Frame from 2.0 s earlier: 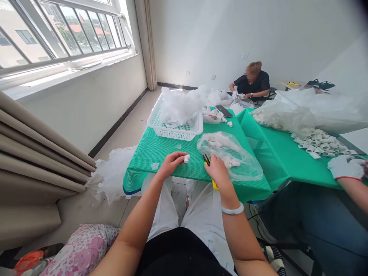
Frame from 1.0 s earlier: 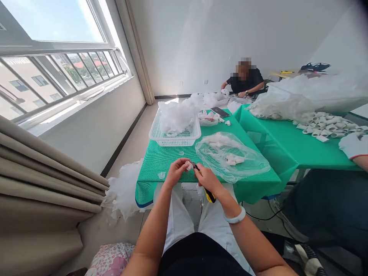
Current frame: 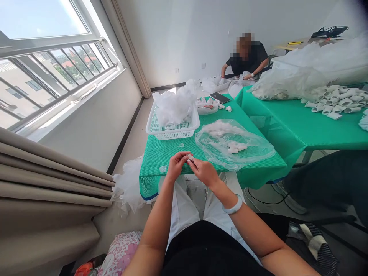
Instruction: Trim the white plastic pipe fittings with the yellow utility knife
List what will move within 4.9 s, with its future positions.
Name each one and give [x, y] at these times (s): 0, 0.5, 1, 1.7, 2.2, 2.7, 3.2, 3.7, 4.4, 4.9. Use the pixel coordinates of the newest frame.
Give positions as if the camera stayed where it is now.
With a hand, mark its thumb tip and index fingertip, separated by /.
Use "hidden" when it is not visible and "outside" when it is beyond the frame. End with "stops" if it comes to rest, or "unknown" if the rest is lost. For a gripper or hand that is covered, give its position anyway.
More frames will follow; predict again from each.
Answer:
yellow utility knife: [205, 182] [205, 184] [203, 184] [200, 171] [199, 170] [199, 170] [204, 168] [205, 156] [210, 152] [210, 152]
left hand: [188, 156]/[190, 153] [189, 156]/[191, 153] [190, 160]/[193, 151] [186, 156]/[194, 157] [186, 155]/[194, 157] [184, 154]/[192, 156] [184, 154]/[191, 154] [191, 157]/[193, 154] [191, 158]/[191, 152] [195, 161]/[194, 154]
right hand: [189, 162]/[190, 166] [190, 161]/[193, 167] [192, 158]/[195, 166] [190, 164]/[192, 167] [190, 163]/[192, 167] [190, 163]/[194, 168] [192, 158]/[196, 164] [195, 146]/[195, 138] [195, 156]/[191, 153] [191, 162]/[189, 160]

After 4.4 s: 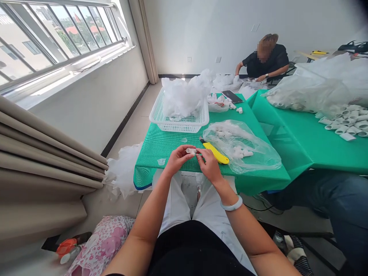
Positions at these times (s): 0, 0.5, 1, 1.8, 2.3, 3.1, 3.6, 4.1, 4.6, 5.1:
left hand: [194, 155]/[195, 148] [197, 159]/[197, 151] [195, 157]/[194, 152] [196, 159]/[198, 156] [195, 158]/[196, 154] [194, 156]/[194, 152] [194, 155]/[193, 151] [191, 152]/[192, 147] [192, 155]/[189, 150] [193, 155]/[192, 152]
right hand: [198, 154]/[194, 149] [192, 159]/[190, 156] [193, 160]/[190, 151] [196, 160]/[192, 151] [196, 160]/[192, 151] [195, 154]/[196, 156] [195, 159]/[189, 158] [197, 151]/[197, 150] [194, 156]/[191, 155] [193, 155]/[194, 153]

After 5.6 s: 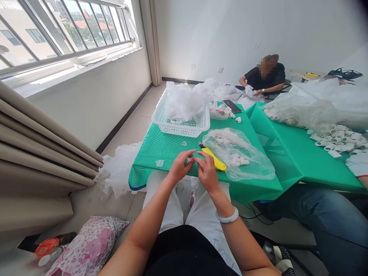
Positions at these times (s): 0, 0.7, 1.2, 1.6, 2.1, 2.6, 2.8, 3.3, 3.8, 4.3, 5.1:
white plastic pipe fitting: [190, 159] [192, 159] [201, 154] [197, 155] [200, 159] [206, 160] [209, 161] [218, 163] [223, 167] [227, 166] [205, 170]
thin white plastic sheet: hidden hidden hidden [185, 100] [188, 103] [188, 156] [190, 165] [192, 169] [183, 176] [198, 177] [186, 165]
left hand: [193, 161]/[196, 152] [191, 156]/[190, 153] [203, 157]/[202, 153] [189, 118]/[189, 116] [181, 116]/[180, 115] [201, 138]/[194, 137] [180, 141]/[175, 146] [182, 153]/[176, 159] [176, 152]/[167, 158] [174, 168]/[182, 169] [173, 163]/[173, 148]
right hand: [199, 163]/[192, 161] [206, 161]/[201, 153] [205, 149]/[198, 143] [199, 151]/[193, 153] [197, 153]/[191, 155] [194, 146]/[193, 147] [206, 154]/[207, 158] [207, 160]/[207, 153] [208, 167]/[208, 160] [219, 169]/[217, 163] [202, 172]/[199, 173]

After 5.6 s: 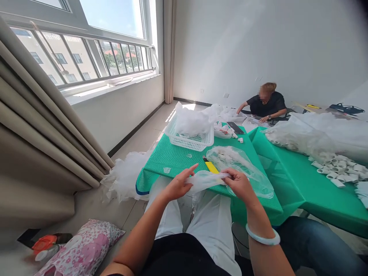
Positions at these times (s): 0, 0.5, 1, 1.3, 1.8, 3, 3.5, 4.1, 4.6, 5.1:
white plastic pipe fitting: [226, 176] [195, 171] [145, 147] [148, 162] hidden [205, 163] [203, 167] [202, 165] [202, 161] [203, 164]
thin white plastic sheet: [204, 181] [177, 181] [135, 160] [138, 167] [131, 165] stops
left hand: [195, 186]/[200, 165] [162, 177]/[163, 176] [121, 149]/[126, 147] [131, 171]/[131, 169] [174, 156]/[176, 155] [205, 160]/[206, 162] [206, 163]/[205, 166] [204, 160]/[202, 166] [201, 158]/[201, 162] [203, 159]/[202, 164]
right hand: [218, 177]/[215, 177] [191, 174]/[192, 171] [144, 149]/[140, 149] [146, 163]/[144, 164] [182, 160]/[178, 157] [204, 166]/[203, 161] [202, 168]/[202, 164] [204, 168]/[204, 166] [210, 166]/[206, 166] [203, 166]/[202, 163]

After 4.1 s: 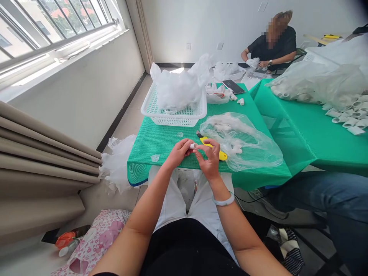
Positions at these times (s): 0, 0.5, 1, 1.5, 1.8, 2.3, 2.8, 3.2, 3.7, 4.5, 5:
yellow utility knife: [214, 150] [214, 150] [214, 150] [214, 150] [214, 150] [214, 150] [214, 150] [214, 150] [214, 150] [208, 145] [200, 173]
white plastic pipe fitting: [193, 146] [191, 142] [193, 146] [191, 145] [190, 145] [190, 149] [190, 147] [190, 145] [195, 149] [180, 145] [185, 146]
left hand: [193, 141]/[193, 148] [190, 139]/[191, 142] [192, 140]/[193, 145] [194, 147]/[193, 142] [195, 148]/[194, 142] [192, 149]/[194, 149] [192, 148]/[192, 147] [194, 149]/[191, 145] [197, 153]/[196, 148] [179, 140]/[184, 137] [181, 144]/[184, 137]
right hand: [196, 150]/[195, 147] [202, 147]/[197, 147] [194, 148]/[192, 144] [194, 148]/[192, 141] [199, 150]/[192, 144] [195, 151]/[189, 154] [196, 150]/[192, 146] [191, 151]/[191, 145] [195, 150]/[189, 145] [202, 144]/[200, 138] [193, 156]/[188, 154]

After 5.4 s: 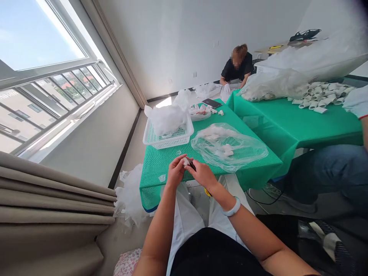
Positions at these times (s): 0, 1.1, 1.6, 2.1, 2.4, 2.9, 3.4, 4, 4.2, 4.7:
left hand: [184, 160]/[186, 156] [184, 161]/[187, 156] [183, 160]/[187, 156] [184, 160]/[187, 156] [189, 162]/[192, 160] [189, 164]/[192, 160] [189, 163]/[190, 160] [191, 164]/[194, 162] [190, 164]/[192, 163] [187, 163]/[191, 159]
right hand: [186, 166]/[190, 167] [187, 166]/[189, 170] [187, 166]/[189, 170] [189, 166]/[193, 173] [189, 167]/[198, 173] [190, 166]/[196, 174] [191, 164]/[195, 172] [192, 166]/[197, 174] [193, 165]/[197, 173] [189, 168]/[196, 174]

